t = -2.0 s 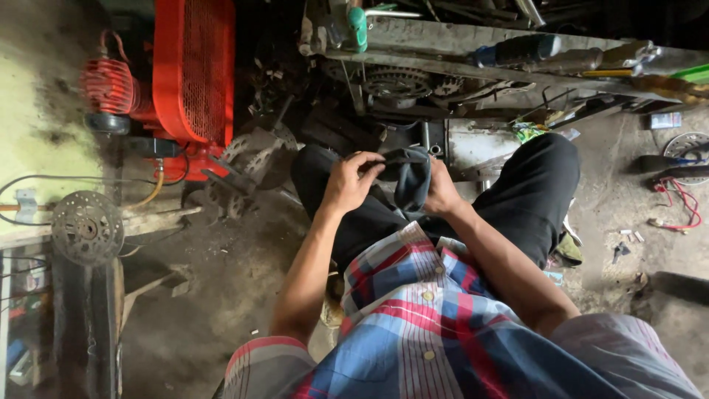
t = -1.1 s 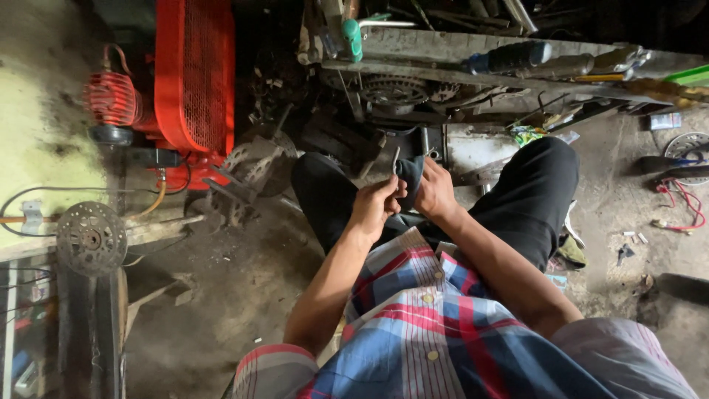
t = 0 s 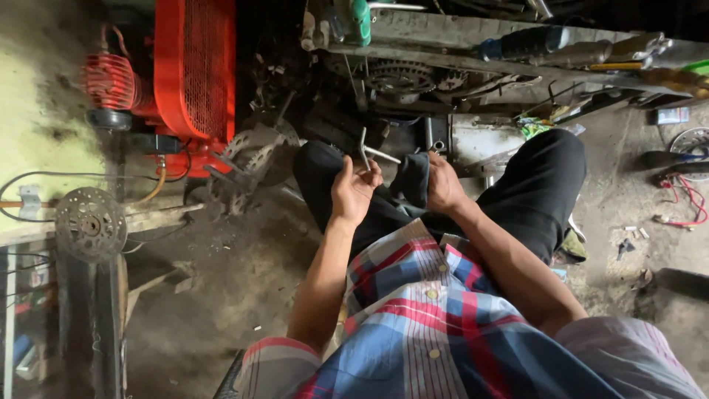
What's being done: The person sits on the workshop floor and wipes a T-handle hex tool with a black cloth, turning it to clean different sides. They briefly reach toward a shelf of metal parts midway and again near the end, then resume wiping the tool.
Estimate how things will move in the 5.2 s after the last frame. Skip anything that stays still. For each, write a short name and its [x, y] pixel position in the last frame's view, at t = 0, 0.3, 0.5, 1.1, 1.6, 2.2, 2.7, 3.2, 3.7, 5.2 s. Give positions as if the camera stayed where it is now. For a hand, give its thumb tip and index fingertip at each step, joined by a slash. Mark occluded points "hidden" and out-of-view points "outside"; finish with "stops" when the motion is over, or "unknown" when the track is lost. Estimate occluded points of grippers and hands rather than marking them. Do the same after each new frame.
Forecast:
dark wiping cloth: [411, 181] [403, 184] [400, 184] [415, 180] [408, 188] [408, 181] [408, 187] [403, 186] [409, 187] [414, 199]
silver T-handle hex tool: [376, 153] [370, 152] [362, 149] [360, 147] [367, 141] [374, 139] [385, 143] [384, 148] [383, 153] [396, 158]
left hand: [351, 159]/[373, 166] [383, 162]/[386, 154] [371, 154]/[376, 150] [364, 152]/[370, 152] [377, 154]/[384, 149] [383, 158]/[392, 153] [392, 163]/[399, 159] [394, 162]/[396, 156] [390, 160]/[395, 156] [384, 144]/[388, 133]
right hand: [411, 182]/[413, 174] [401, 195]/[401, 183] [394, 193]/[396, 180] [407, 188]/[409, 171] [402, 186]/[394, 182] [410, 181]/[405, 183] [407, 191]/[402, 193] [409, 189]/[402, 185] [412, 188]/[406, 189] [412, 192]/[413, 196]

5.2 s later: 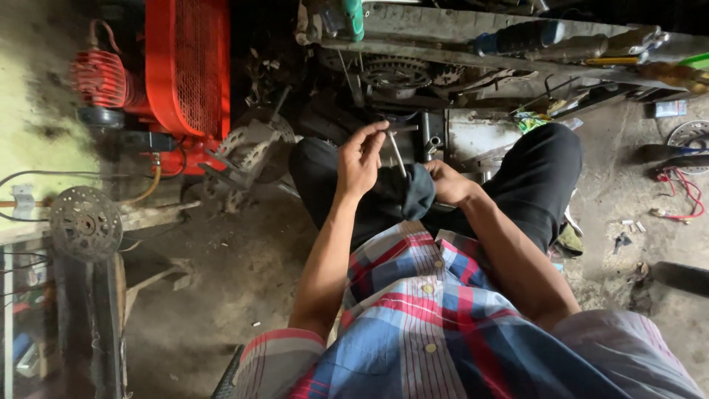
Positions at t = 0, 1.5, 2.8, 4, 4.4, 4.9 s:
dark wiping cloth: [414, 191] [409, 177] [403, 168] [412, 169] [407, 175] [408, 175]
silver T-handle hex tool: [395, 150] [396, 168] [408, 164] [409, 150] [396, 147] [339, 121]
left hand: [383, 135]/[387, 124] [405, 187]/[406, 173] [410, 182]/[397, 178] [397, 165]/[402, 170] [372, 150]/[381, 154] [337, 119]/[343, 114]
right hand: [412, 184]/[413, 188] [416, 177]/[403, 174] [408, 185]/[406, 172] [419, 172]/[425, 165] [414, 181]/[411, 173] [419, 182]/[419, 179]

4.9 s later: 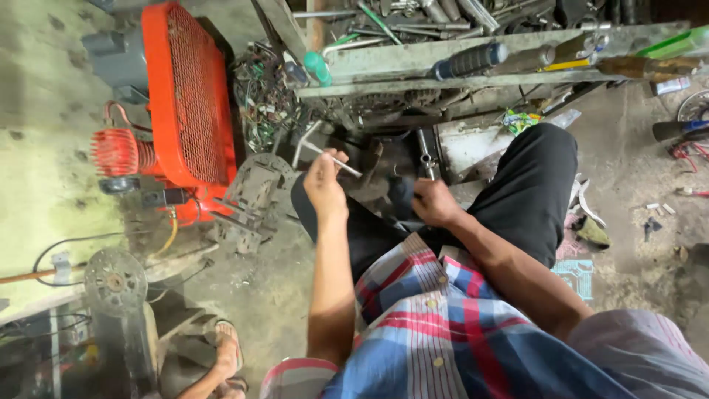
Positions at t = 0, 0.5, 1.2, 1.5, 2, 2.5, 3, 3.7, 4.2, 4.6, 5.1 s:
dark wiping cloth: [401, 195] [421, 184] [429, 186] [416, 177] [418, 181] [437, 155] [415, 174] [419, 164] [412, 177] [435, 170] [414, 183]
silver T-handle hex tool: [326, 156] [387, 169] [350, 156] [401, 184] [403, 185] [399, 193] [393, 184] [404, 179] [399, 180] [343, 157] [395, 174]
left hand: [323, 156]/[329, 149] [384, 185]/[385, 179] [348, 162]/[351, 159] [397, 187]/[394, 189] [398, 188]/[393, 192] [394, 198]/[396, 214] [387, 189]/[389, 205] [401, 183]/[399, 195] [395, 185]/[393, 197] [339, 164]/[345, 177] [391, 181]/[387, 176]
right hand: [412, 200]/[412, 197] [426, 170]/[417, 168] [442, 163]/[433, 167] [424, 173]/[420, 179] [423, 167]/[413, 173] [441, 163]/[435, 163] [421, 174]/[418, 172] [413, 179]/[418, 166] [415, 168]/[404, 169] [441, 156]/[432, 158] [419, 165]/[411, 165]

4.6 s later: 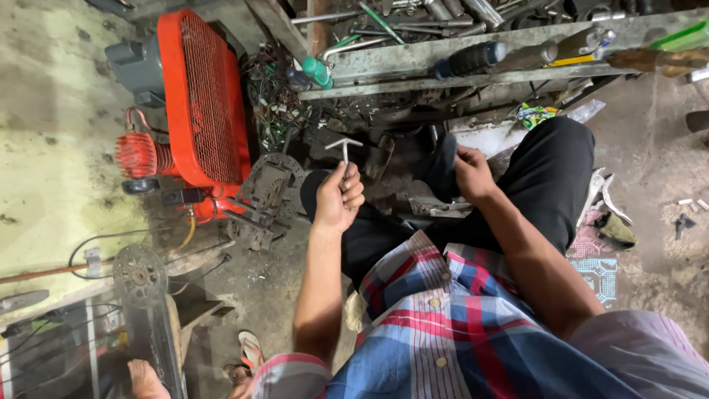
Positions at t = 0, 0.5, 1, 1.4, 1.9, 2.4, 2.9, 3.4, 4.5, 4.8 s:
dark wiping cloth: [441, 166] [419, 180] [408, 159] [410, 160] [417, 181] [418, 174] [393, 174] [401, 180] stops
silver T-handle hex tool: [346, 157] [398, 172] [394, 174] [406, 192] [399, 189] [352, 167] [394, 188] [391, 195] [379, 191] [378, 186]
left hand: [342, 164]/[348, 176] [394, 179]/[390, 175] [395, 185]/[390, 182] [407, 190]/[416, 192] [391, 193]/[400, 195] [361, 181]/[370, 182] [396, 187]/[396, 181] [404, 199]/[401, 181] [370, 160]/[370, 182] [357, 155]/[365, 175]
right hand: [447, 152]/[437, 155] [424, 162]/[416, 163] [414, 177]/[413, 170] [410, 185]/[414, 170] [420, 179]/[414, 180] [421, 155]/[417, 172] [402, 170]/[395, 176] [401, 189]/[392, 188] [404, 200]/[398, 190] [406, 197]/[400, 186]

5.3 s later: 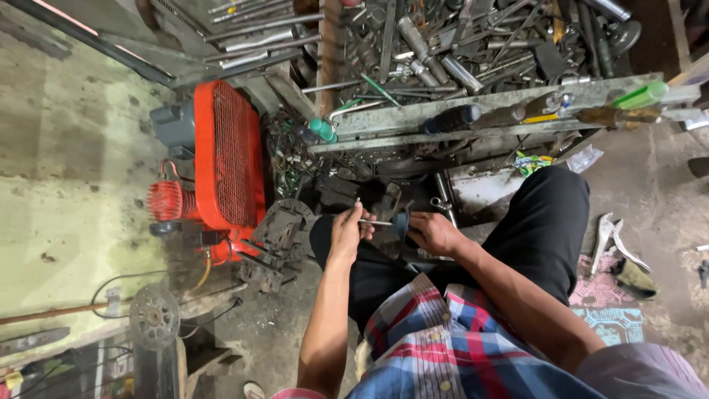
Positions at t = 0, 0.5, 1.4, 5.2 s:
dark wiping cloth: [401, 224] [415, 231] [425, 222] [417, 224]
silver T-handle hex tool: [374, 223] [380, 221] [281, 28] hidden
left hand: [357, 202]/[366, 215] [356, 200]/[366, 208] [244, 7]/outside outside
right hand: [409, 235]/[407, 227] [421, 236]/[414, 230] [429, 219]/[420, 218] [420, 230]/[413, 224]

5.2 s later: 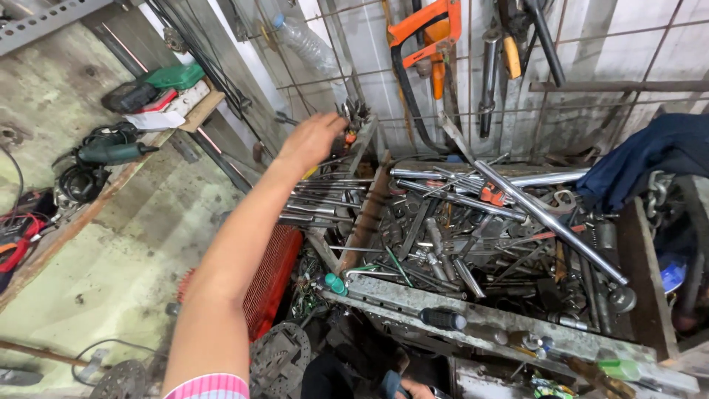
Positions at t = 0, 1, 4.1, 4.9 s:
dark wiping cloth: [391, 385] [380, 367] [379, 384] [375, 386]
dark three-way socket wrench: [297, 123] [332, 364] [378, 369] [370, 368]
left hand: [329, 134]/[343, 123] [323, 367]/[324, 355] unknown
right hand: [392, 394]/[387, 383] [376, 392]/[374, 387] [383, 384]/[384, 380] [380, 387]/[380, 381]

